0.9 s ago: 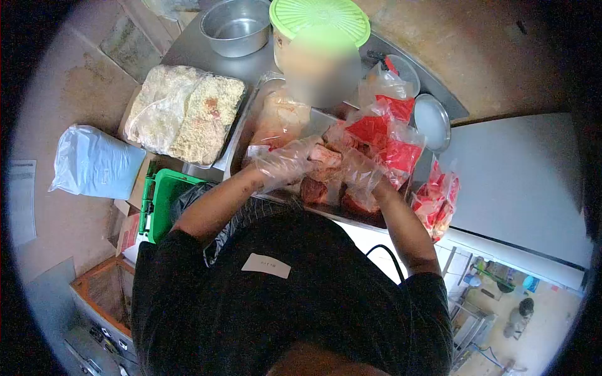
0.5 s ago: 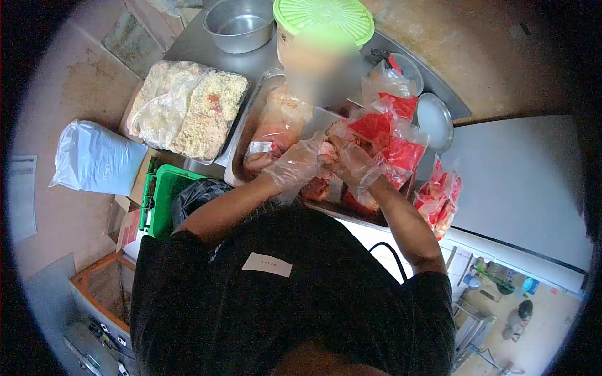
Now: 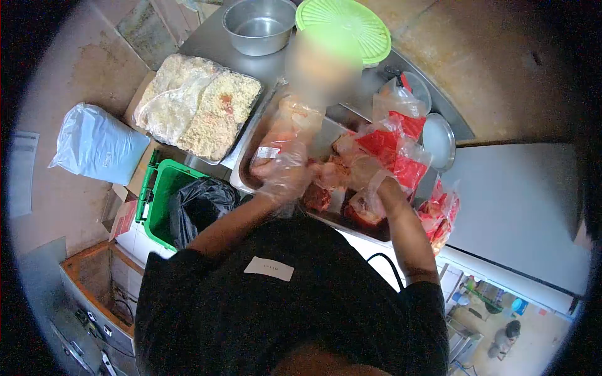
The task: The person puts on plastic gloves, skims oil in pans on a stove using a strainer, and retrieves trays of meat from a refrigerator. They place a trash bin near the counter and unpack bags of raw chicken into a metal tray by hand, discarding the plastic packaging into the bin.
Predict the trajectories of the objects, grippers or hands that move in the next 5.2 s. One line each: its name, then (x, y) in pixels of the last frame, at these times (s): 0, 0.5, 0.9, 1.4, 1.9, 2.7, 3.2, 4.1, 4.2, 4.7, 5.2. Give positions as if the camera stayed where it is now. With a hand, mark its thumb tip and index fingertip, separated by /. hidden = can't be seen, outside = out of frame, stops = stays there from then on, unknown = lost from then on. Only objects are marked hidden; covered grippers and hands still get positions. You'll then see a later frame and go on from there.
clear plastic chicken bag: (288, 132) (289, 135) (292, 130) (301, 134) (301, 134) (301, 134) (301, 134) (291, 134) (293, 136) (316, 133) (340, 145)
large raw chicken piece: hidden hidden (329, 130) (329, 156) (336, 159) (331, 164) (332, 165) (320, 177) stops
pink raw chicken piece: (264, 168) (264, 168) (264, 168) (264, 168) (264, 168) (264, 168) (264, 168) (275, 148) (277, 145) (285, 130) (311, 137)
left hand: (315, 161)/(307, 145) (276, 146)/(274, 122) (281, 149)/(270, 128) (332, 159)/(331, 148) (337, 163)/(336, 150) (329, 173)/(336, 154) (333, 163)/(339, 157) (276, 171)/(263, 155) (277, 160)/(266, 153) (301, 133)/(297, 130) (309, 143)/(311, 135)
right hand: (333, 159)/(337, 158) (294, 143)/(295, 139) (330, 129)/(335, 124) (331, 167)/(339, 149) (326, 173)/(328, 154) (319, 177)/(327, 156) (329, 168)/(336, 165) (301, 142)/(303, 138) (297, 141)/(298, 138) (322, 120)/(317, 116) (324, 157)/(321, 134)

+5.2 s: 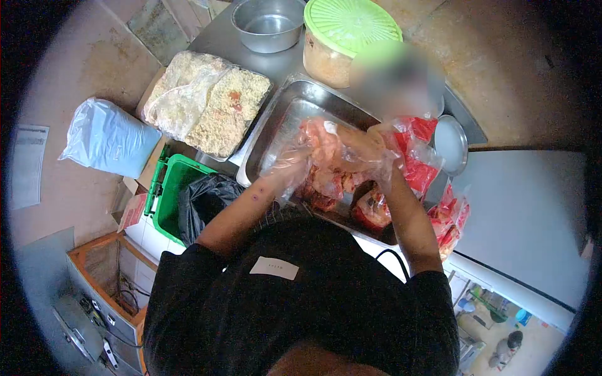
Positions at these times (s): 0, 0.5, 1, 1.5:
clear plastic chicken bag: (346, 146) (327, 161) (250, 208) (220, 204)
pink raw chicken piece: (318, 136) (326, 157) (347, 186) (329, 160)
left hand: (316, 142)/(319, 134) (324, 159)/(331, 148) (219, 217)/(220, 204) (215, 226)/(219, 223)
right hand: (331, 157)/(330, 133) (333, 170)/(339, 149) (361, 168)/(353, 152) (353, 147)/(344, 132)

